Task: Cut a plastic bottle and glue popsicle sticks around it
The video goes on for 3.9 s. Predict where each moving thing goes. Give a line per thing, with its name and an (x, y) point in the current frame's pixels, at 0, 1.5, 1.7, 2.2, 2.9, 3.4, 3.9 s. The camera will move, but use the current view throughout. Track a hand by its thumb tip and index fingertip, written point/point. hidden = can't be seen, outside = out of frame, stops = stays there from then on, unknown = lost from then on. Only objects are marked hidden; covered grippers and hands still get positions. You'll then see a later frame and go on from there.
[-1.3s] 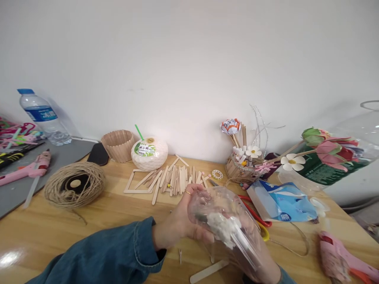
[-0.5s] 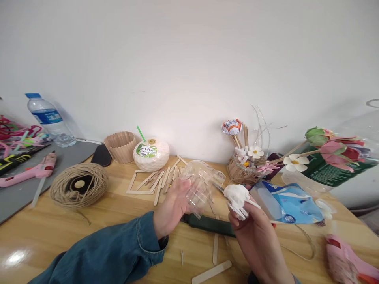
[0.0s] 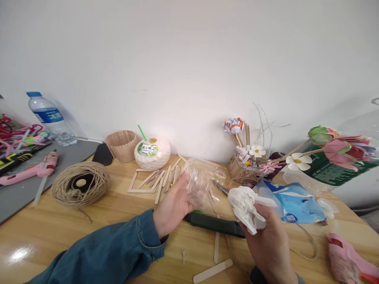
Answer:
clear cut plastic bottle bottom: (206, 185) (211, 201) (211, 199) (211, 193) (231, 222) (222, 224) (229, 232)
crumpled white tissue: (246, 207) (275, 207) (272, 205) (277, 197) (221, 203) (209, 215) (209, 236)
left hand: (186, 172)/(201, 179) (185, 171)/(212, 190) (185, 171)/(211, 189) (184, 170)/(209, 191) (210, 230)/(217, 182) (231, 267)/(217, 188) outside/(220, 196)
right hand: (250, 201)/(248, 200) (264, 202)/(266, 192) (267, 199)/(266, 192) (273, 199)/(285, 197) (227, 208)/(223, 193) (213, 218)/(207, 200) (213, 242)/(204, 227)

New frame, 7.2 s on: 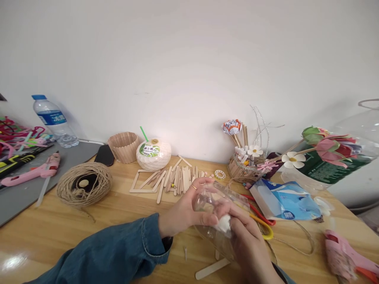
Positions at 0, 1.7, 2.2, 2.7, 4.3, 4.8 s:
clear cut plastic bottle bottom: (220, 215) (231, 228) (234, 231) (221, 212) (217, 200) (206, 180)
crumpled white tissue: (224, 225) (230, 209) (216, 224) (211, 196) (224, 211) (241, 227)
left hand: (219, 226)/(213, 182) (218, 280)/(227, 195) (227, 281)/(226, 192) (214, 248)/(217, 181) (217, 228)/(210, 168) (211, 209)/(189, 161)
right hand: (220, 216)/(217, 221) (233, 208)/(229, 205) (223, 225)/(215, 217) (218, 221)/(203, 217) (233, 205)/(222, 198) (236, 196)/(218, 182)

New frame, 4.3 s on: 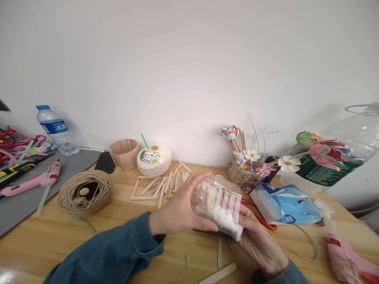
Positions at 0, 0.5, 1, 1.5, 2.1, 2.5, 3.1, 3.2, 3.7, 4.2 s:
clear cut plastic bottle bottom: (217, 205) (206, 186) (222, 198) (222, 204) (222, 210) (216, 200) (219, 212) (219, 211) (227, 225) (226, 223)
crumpled white tissue: (224, 217) (241, 232) (243, 215) (246, 217) (247, 220) (276, 214) (226, 221) (225, 211) (216, 202) (212, 202)
left hand: (218, 234)/(210, 174) (212, 214)/(189, 167) (213, 216)/(196, 172) (211, 213)/(200, 177) (211, 220)/(200, 178) (205, 206)/(201, 172) (212, 216)/(208, 184) (210, 214)/(208, 185) (216, 228)/(215, 193) (226, 251)/(220, 188)
right hand: (233, 210)/(222, 203) (235, 201)/(217, 187) (221, 212)/(236, 179) (224, 219)/(241, 183) (223, 221)/(242, 184) (280, 199)/(282, 212) (238, 231)/(226, 233) (241, 225)/(225, 224) (228, 219)/(218, 199) (224, 220)/(214, 197)

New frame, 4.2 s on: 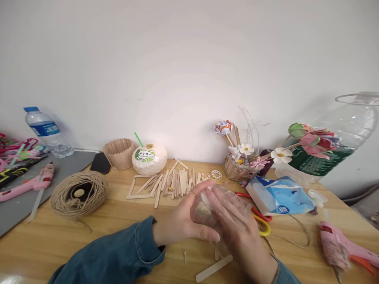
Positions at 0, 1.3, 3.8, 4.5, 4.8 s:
clear cut plastic bottle bottom: (219, 215) (212, 209) (226, 220) (232, 233) (216, 203)
crumpled white tissue: (206, 196) (220, 204) (206, 211) (224, 244) (228, 217)
left hand: (218, 242)/(214, 182) (193, 213)/(203, 175) (236, 277)/(214, 191) outside/(221, 202) (214, 235)/(202, 179)
right hand: (218, 213)/(207, 191) (229, 222)/(218, 206) (208, 219)/(201, 206) (225, 225)/(212, 240) (232, 201)/(217, 205)

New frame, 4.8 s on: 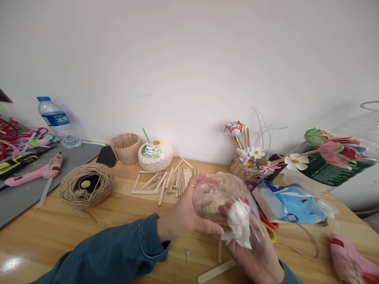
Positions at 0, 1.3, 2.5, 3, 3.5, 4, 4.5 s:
clear cut plastic bottle bottom: (226, 207) (240, 223) (239, 231) (224, 199) (216, 197) (211, 200) (219, 205)
crumpled white tissue: (239, 222) hidden hidden (225, 198) (214, 211) (281, 201) (259, 190)
left hand: (225, 241)/(212, 180) (245, 272)/(217, 196) (215, 256)/(216, 194) (215, 221)/(210, 177) (199, 182)/(214, 183) (194, 174)/(214, 177) (199, 180)/(220, 185)

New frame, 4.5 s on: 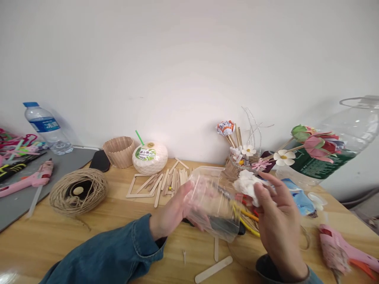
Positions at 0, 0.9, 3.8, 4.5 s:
clear cut plastic bottle bottom: (212, 204) (224, 221) (208, 202) (214, 208)
crumpled white tissue: (250, 186) (209, 215) (264, 205) (218, 209)
left hand: (192, 180)/(213, 184) (221, 261)/(217, 192) (214, 230)/(202, 181) (219, 232)/(210, 188)
right hand: (256, 184)/(258, 176) (210, 220)/(209, 206) (258, 199)/(255, 190) (216, 210)/(208, 205)

